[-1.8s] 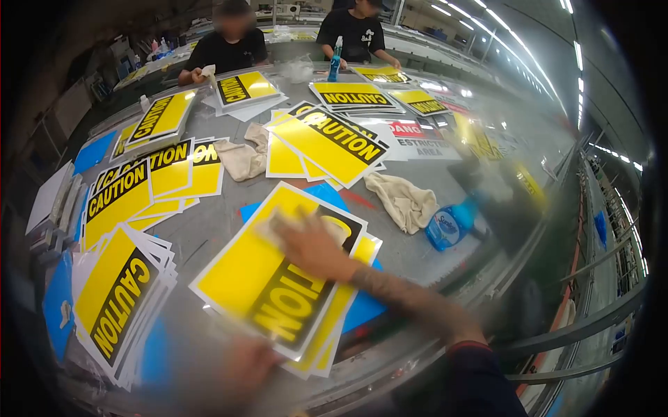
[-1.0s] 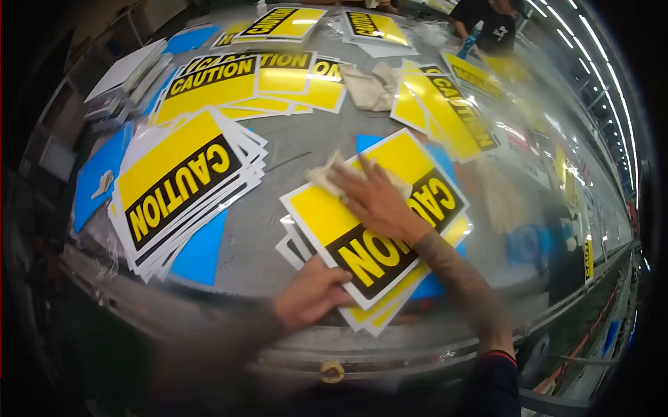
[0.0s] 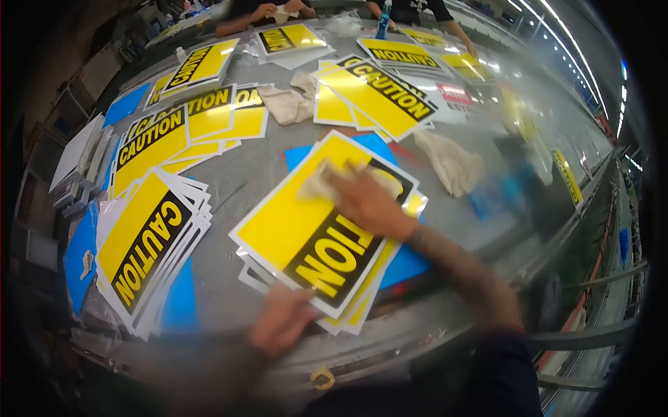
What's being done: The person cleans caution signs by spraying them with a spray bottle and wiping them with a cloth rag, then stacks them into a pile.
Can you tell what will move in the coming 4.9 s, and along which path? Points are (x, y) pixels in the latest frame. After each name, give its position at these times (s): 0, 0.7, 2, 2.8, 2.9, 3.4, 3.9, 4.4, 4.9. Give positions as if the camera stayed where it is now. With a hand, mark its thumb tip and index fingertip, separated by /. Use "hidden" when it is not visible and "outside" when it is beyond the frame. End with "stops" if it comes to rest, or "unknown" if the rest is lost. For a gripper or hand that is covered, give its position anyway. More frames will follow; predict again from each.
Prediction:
yellow caution sign: (325, 219) (326, 215) (329, 215) (115, 190) (118, 216) (139, 234) (136, 241) stops
cream cloth rag: (339, 183) (386, 192) (353, 195) (374, 176) (375, 178) (368, 178) (368, 192) (371, 191) (414, 173)
left hand: (315, 291)/(314, 267) (318, 289)/(315, 265) (324, 288)/(320, 265) (106, 287)/(101, 269) (109, 292)/(101, 276) (157, 278)/(135, 254) (266, 261)/(235, 238) (339, 310)/(313, 278) (184, 282)/(180, 228)
right hand: (339, 204)/(329, 180) (381, 208)/(378, 181) (348, 220)/(333, 191) (386, 195)/(374, 177) (388, 196)/(376, 178) (399, 196)/(387, 174) (386, 208)/(373, 189) (392, 207)/(378, 188) (442, 147)/(405, 149)

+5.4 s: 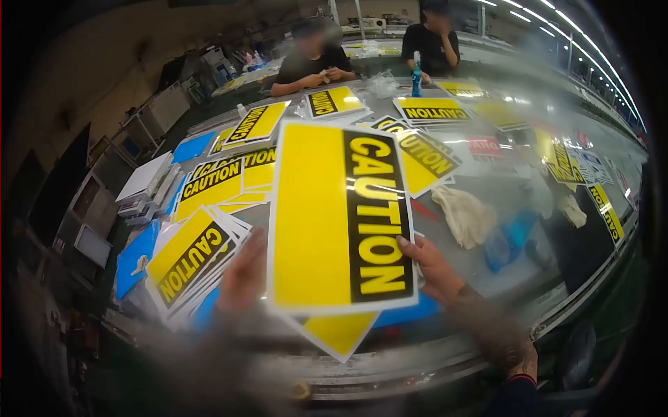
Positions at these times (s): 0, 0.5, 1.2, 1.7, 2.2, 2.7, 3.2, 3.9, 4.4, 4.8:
yellow caution sign: (341, 217) (313, 254) (323, 268) (315, 264) (317, 259) (328, 272) (329, 274) (330, 279) (328, 280) (331, 275)
cream cloth rag: (420, 261) (417, 235) (427, 263) (427, 263) (427, 263) (427, 263) (427, 263) (315, 299) (369, 228) (349, 264)
blue spray bottle: (510, 239) (510, 239) (487, 231) (455, 273) (436, 270) (504, 250) stops
left hand: (247, 245)/(264, 230) (281, 294)/(293, 287) (290, 323)/(298, 306) (286, 324)/(297, 305) (286, 323)/(293, 302) (284, 323)/(297, 307) (294, 320)/(302, 306) (293, 309)/(302, 302) stops
right hand: (400, 238)/(382, 235) (404, 248)/(408, 234) (463, 198)/(461, 192) (396, 254)/(407, 252) (377, 218)/(386, 216) (515, 197)/(514, 192) (444, 286)/(451, 259) (312, 325)/(304, 297) (363, 246)/(362, 226) (345, 276)/(341, 245)

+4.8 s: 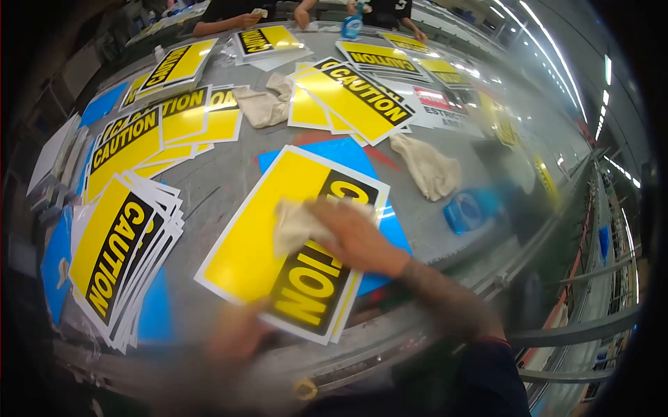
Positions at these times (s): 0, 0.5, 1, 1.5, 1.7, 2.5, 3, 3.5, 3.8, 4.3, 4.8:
cream cloth rag: (311, 224) (287, 302) (305, 245) (317, 189) (276, 215) (271, 206) (269, 207) (266, 207) (268, 201) (268, 191) (262, 207)
left hand: (267, 296)/(267, 279) (246, 280)/(273, 279) (251, 283)/(269, 277) (258, 283)/(271, 277) (257, 284)/(269, 278) (260, 285)/(268, 278) (258, 285)/(265, 278) (257, 285)/(266, 279) (260, 285)/(266, 277) (260, 290)/(266, 285) (262, 292)/(267, 285)
right hand: (317, 241)/(309, 204) (312, 316)/(283, 293) (323, 260)/(300, 237) (327, 209)/(315, 184) (283, 234)/(265, 215) (281, 217)/(265, 200) (283, 219)/(268, 200) (280, 217)/(264, 201) (281, 211)/(263, 193) (272, 202)/(264, 185) (268, 229)/(253, 203)

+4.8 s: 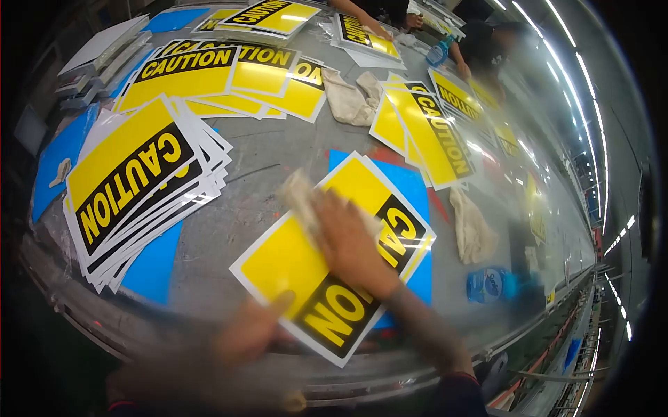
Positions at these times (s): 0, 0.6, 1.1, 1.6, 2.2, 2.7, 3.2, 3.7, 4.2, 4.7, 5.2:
yellow caution sign: (331, 254) (332, 262) (332, 271) (330, 268) (335, 269) (330, 262) (340, 257) (344, 259) (339, 261) (341, 256) (348, 257)
cream cloth rag: (313, 203) (325, 206) (308, 235) (313, 211) (306, 231) (284, 341) (320, 308) (369, 233) (388, 211) (400, 236) (357, 283)
left hand: (289, 295)/(291, 286) (294, 294)/(295, 283) (303, 330)/(306, 295) (299, 318)/(303, 288) (299, 315)/(307, 284) (246, 243)/(294, 247) (289, 292)/(295, 267) (296, 296)/(294, 270) (289, 290)/(289, 268) (282, 275)/(294, 268) (303, 299)/(298, 270)
right hand: (317, 232)/(314, 200) (346, 221)/(337, 196) (331, 244)/(322, 224) (334, 232)/(321, 207) (343, 236)/(324, 215) (308, 361)/(276, 352) (325, 345)/(310, 320) (381, 252)/(375, 224) (384, 239)/(385, 214) (407, 257)/(407, 231) (371, 303)/(365, 276)

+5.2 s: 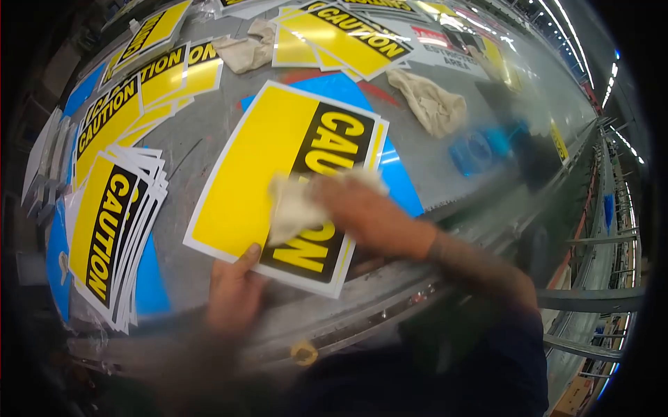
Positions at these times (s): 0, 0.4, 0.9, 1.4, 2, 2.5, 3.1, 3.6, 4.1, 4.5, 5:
yellow caution sign: (286, 183) (286, 180) (283, 185) (283, 189) (283, 185) (276, 199) (267, 200) (283, 183) (286, 184) (278, 186) (156, 213)
cream cloth rag: (311, 204) (308, 269) (323, 154) (264, 203) (305, 106) (327, 136) (290, 203) (250, 209) (254, 224) (317, 164) (363, 146)
left hand: (257, 244)/(249, 219) (253, 243)/(247, 222) (257, 251)/(246, 225) (257, 243)/(250, 220) (256, 248)/(249, 224) (253, 243)/(249, 221) (253, 256)/(257, 225) (254, 262)/(256, 221) (240, 236)/(256, 217) (253, 248)/(252, 224) (160, 281)/(156, 250)
right hand: (338, 219)/(314, 194) (334, 292)/(298, 277) (338, 183)/(316, 160) (287, 234)/(262, 212) (324, 125)/(311, 103) (334, 162)/(322, 139) (300, 208)/(282, 179) (255, 222)/(240, 181) (261, 236)/(239, 200) (314, 179)/(309, 139) (360, 127)/(353, 102)

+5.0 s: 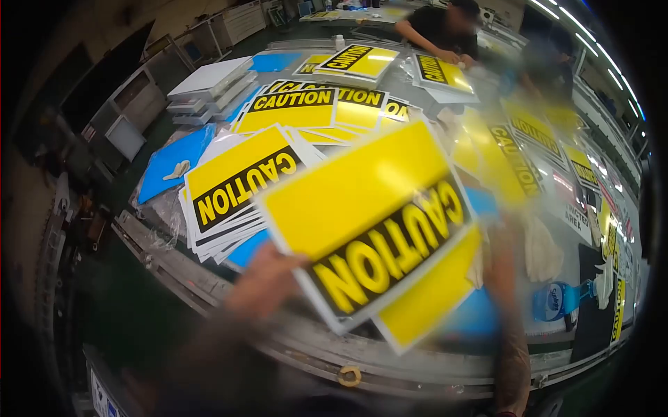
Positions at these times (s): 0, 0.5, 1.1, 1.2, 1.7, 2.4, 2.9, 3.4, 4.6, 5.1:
yellow caution sign: (365, 220) (228, 171) (250, 179) stops
yellow caution sign: (430, 292) (430, 292) (430, 292) (439, 271) (442, 267) (444, 277) (445, 274) (485, 249) (417, 247) (431, 261)
cream cloth rag: (480, 261) (502, 245) (471, 256) (470, 255) (471, 254) (473, 255) (475, 254) (529, 243) (536, 249) (460, 273)
left hand: (305, 257)/(310, 235) (180, 192)/(165, 184) (356, 266)/(348, 234) (355, 255)/(342, 240) (405, 221)/(386, 225) (403, 228)/(394, 233) (410, 204)/(407, 219) (393, 189)/(408, 199) (349, 269)/(347, 244) (349, 295)/(347, 293)
right hand: (486, 246)/(491, 224) (515, 233)/(513, 226) (469, 258)/(473, 246) (468, 258)/(471, 247) (470, 258)/(473, 244) (471, 258)/(472, 246) (474, 256)/(476, 242) (537, 237)/(536, 226) (544, 232)/(546, 226) (482, 283)/(493, 267)

